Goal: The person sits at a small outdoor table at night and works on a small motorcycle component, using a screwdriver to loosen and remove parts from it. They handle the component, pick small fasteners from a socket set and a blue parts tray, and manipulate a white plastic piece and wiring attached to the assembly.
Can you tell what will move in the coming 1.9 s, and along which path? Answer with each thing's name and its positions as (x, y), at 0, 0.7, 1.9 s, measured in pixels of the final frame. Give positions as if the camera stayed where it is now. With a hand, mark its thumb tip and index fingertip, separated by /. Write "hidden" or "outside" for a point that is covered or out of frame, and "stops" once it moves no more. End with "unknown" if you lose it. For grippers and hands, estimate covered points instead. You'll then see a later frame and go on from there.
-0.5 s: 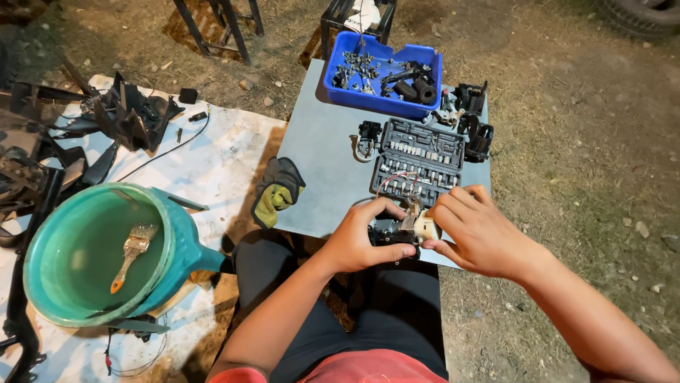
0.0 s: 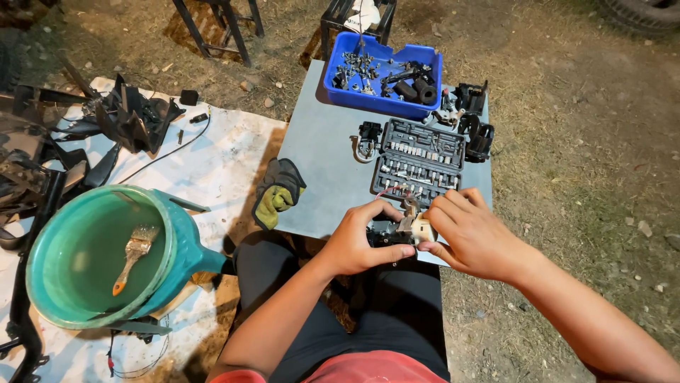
black motorcycle component with white plastic piece and wiring: (403, 231) (395, 227) (379, 217)
left hand: (409, 254)/(397, 222) (395, 242)/(392, 218) (375, 240)/(364, 185)
right hand: (422, 249)/(431, 225) (412, 240)/(423, 219) (403, 217)/(383, 195)

